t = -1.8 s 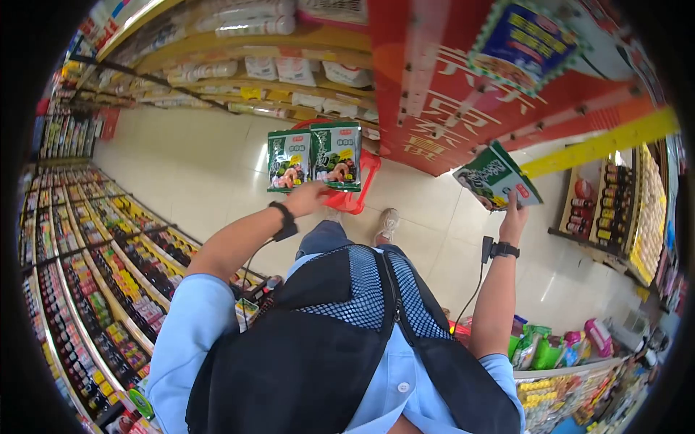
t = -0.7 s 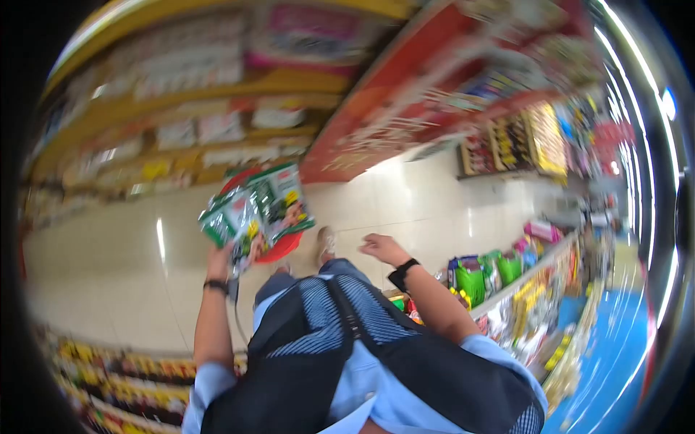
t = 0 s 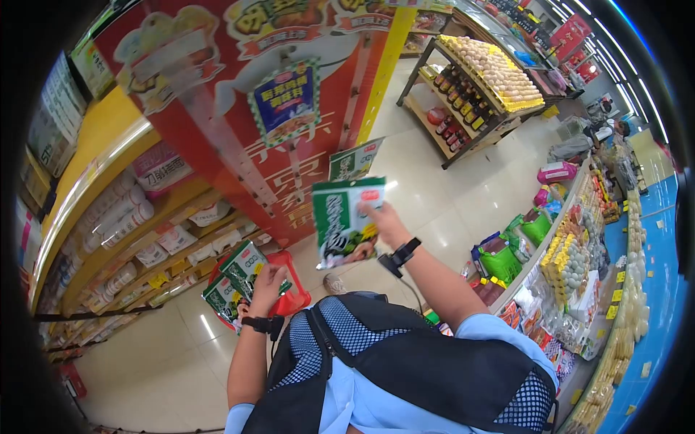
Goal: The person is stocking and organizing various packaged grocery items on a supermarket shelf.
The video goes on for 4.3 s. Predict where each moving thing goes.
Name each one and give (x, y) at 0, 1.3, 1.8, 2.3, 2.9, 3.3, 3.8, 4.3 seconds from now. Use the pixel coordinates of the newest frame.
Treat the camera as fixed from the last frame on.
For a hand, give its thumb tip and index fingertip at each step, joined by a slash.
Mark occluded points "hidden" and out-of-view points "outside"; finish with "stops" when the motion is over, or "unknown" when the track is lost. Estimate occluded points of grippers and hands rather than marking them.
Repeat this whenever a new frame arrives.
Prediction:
green seaweed soup packet: (347, 222) (363, 155) (357, 159) (357, 159) (357, 159) (357, 159) (357, 159) hidden
green seaweed soup packet: (250, 268) (250, 268) (250, 268) (251, 276) (267, 295) (307, 285) (388, 209) (373, 155)
green seaweed soup packet: (225, 298) (225, 298) (225, 298) (225, 298) (225, 298) (225, 298) (229, 303) (259, 321)
left hand: (283, 270)/(282, 270) (290, 307)/(284, 311) (269, 322)/(266, 328) (236, 288)/(228, 292) (247, 301)/(248, 290) (219, 303)/(214, 302) (225, 312)/(227, 311) (252, 332)/(250, 328)
right hand: (362, 206)/(358, 204) (376, 135)/(370, 135) (387, 148)/(381, 146) (387, 303)/(393, 300) (299, 300)/(304, 287) (308, 283)/(310, 279) (397, 205)/(391, 205) (391, 145)/(387, 150)

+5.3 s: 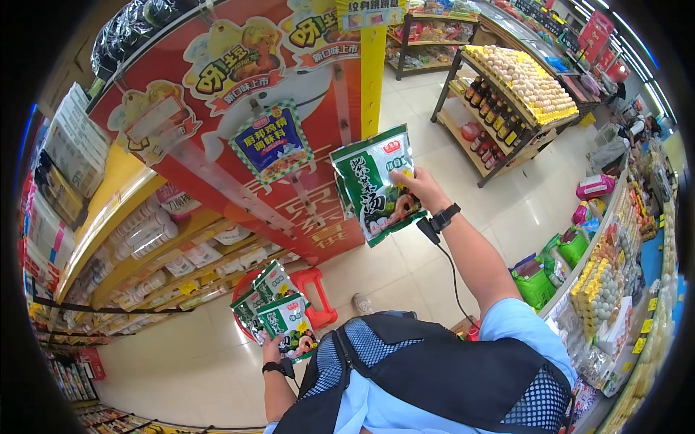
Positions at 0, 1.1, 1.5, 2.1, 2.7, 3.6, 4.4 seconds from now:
green seaweed soup packet: (288, 328) (289, 298) (357, 258) (379, 157) (382, 159) (385, 163) (399, 154)
left hand: (282, 337)/(280, 330) (281, 310)/(281, 304) (343, 270)/(339, 259) (309, 303)/(309, 308) (305, 321)/(302, 327) (303, 326)/(301, 332) (252, 328)/(252, 333)
right hand: (394, 174)/(393, 178) (405, 203)/(409, 202) (366, 253)/(364, 240) (396, 138)/(391, 128) (398, 140)/(390, 133) (397, 138)/(388, 135) (444, 324)/(441, 320)

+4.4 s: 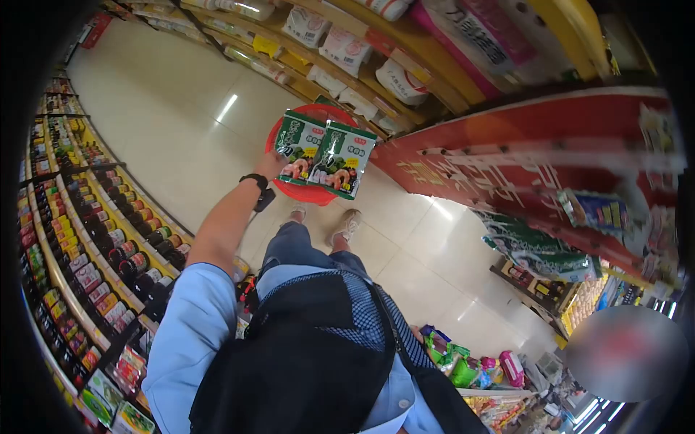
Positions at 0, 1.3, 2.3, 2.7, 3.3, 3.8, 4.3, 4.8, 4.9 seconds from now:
green seaweed soup packet: (342, 159) (338, 188) (419, 288) (535, 322) (604, 312) (598, 315) (607, 326) (610, 336) (606, 326)
green seaweed soup packet: (298, 146) (298, 146) (310, 151) (306, 163) (346, 202) (351, 205) (350, 207) (357, 214) (361, 215)
left hand: (288, 160)/(280, 162) (323, 192)/(334, 184) (291, 148)/(294, 133) (286, 161)/(292, 152) (329, 204)/(334, 196) (332, 208)/(335, 200) (333, 211)/(337, 202) (339, 214)/(343, 207) (344, 215)/(348, 207)
right hand: (396, 326)/(397, 322) (346, 210)/(350, 206) (413, 307)/(415, 294) (529, 327)/(531, 314) (594, 311)/(591, 301) (581, 306)/(581, 294) (587, 303)/(585, 292) (584, 302)/(580, 291) (577, 295)/(574, 285)

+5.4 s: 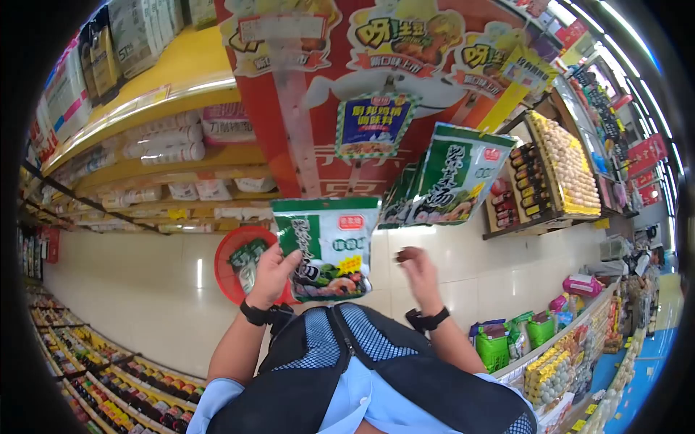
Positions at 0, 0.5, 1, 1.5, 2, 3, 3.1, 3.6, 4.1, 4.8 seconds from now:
green seaweed soup packet: (327, 248) (485, 183) (488, 158) (486, 158) (477, 160) (484, 154) stops
green and white spouted MSG pouch: (250, 264) (250, 264) (250, 264) (250, 264) (250, 264) (250, 264) (250, 264) (250, 264) (249, 272) (225, 274)
left hand: (299, 253)/(304, 241) (315, 262)/(322, 252) (272, 295)/(268, 294) (280, 294)/(276, 292) (280, 297)/(276, 296) (249, 346)/(246, 346) (240, 333)/(234, 336) (246, 281)/(241, 284) (245, 276)/(241, 277) (209, 266)/(218, 260)
right hand: (406, 260)/(407, 250) (516, 193)/(507, 172) (523, 159)/(514, 147) (519, 154)/(509, 142) (505, 160)/(497, 151) (397, 300)/(401, 300) (382, 313)/(386, 314) (372, 303)/(371, 303) (311, 331)/(316, 330) (226, 289)/(231, 281)

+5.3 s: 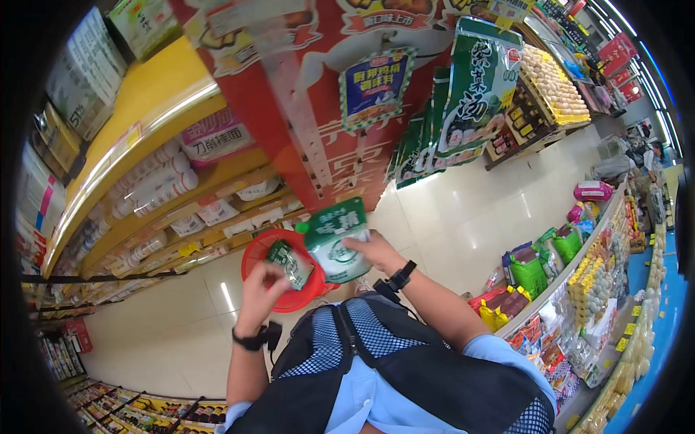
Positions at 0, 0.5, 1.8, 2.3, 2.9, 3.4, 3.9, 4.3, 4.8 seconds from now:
green and white spouted MSG pouch: (340, 240) (377, 236) (328, 231) (325, 214) (319, 202) (320, 193) (320, 190) (323, 190) (322, 204)
left hand: (286, 280)/(283, 276) (281, 426)/(302, 407) (301, 226)/(300, 224) (312, 211)/(305, 208) (303, 214)/(292, 209) (294, 282)/(286, 277) (309, 300)/(302, 297) (309, 300)/(303, 298) (301, 301)/(295, 300)
right hand: (344, 242)/(340, 237) (384, 237)/(380, 231) (336, 214)/(334, 224) (342, 198)/(337, 202) (331, 190)/(326, 191) (329, 181)/(325, 183) (327, 176)/(324, 180) (329, 177)/(327, 179) (327, 193)/(324, 191)

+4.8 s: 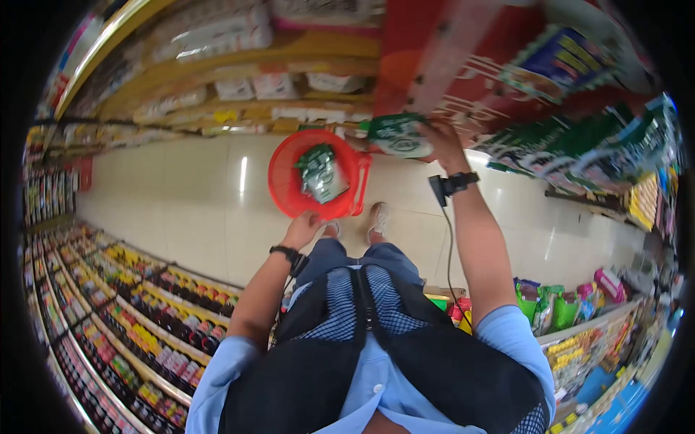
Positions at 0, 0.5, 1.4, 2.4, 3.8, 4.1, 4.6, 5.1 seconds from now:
green and white spouted MSG pouch: (402, 135) (409, 120) stops
green and white spouted MSG pouch: (321, 174) (320, 172) (301, 174) (416, 149) (416, 123) (408, 100) stops
left hand: (321, 221)/(315, 216) (314, 174)/(307, 176) (296, 180)/(302, 173) (368, 161)/(369, 164) (330, 193)/(330, 202) (313, 215)/(307, 221) (305, 174)/(306, 186) (307, 169)/(309, 169)
right hand: (418, 127)/(413, 123) (423, 169)/(426, 165) (356, 207)/(367, 200) (434, 160)/(438, 159) (437, 129)/(443, 125) (432, 134)/(441, 123) (406, 278)/(411, 277) (334, 207)/(345, 200)

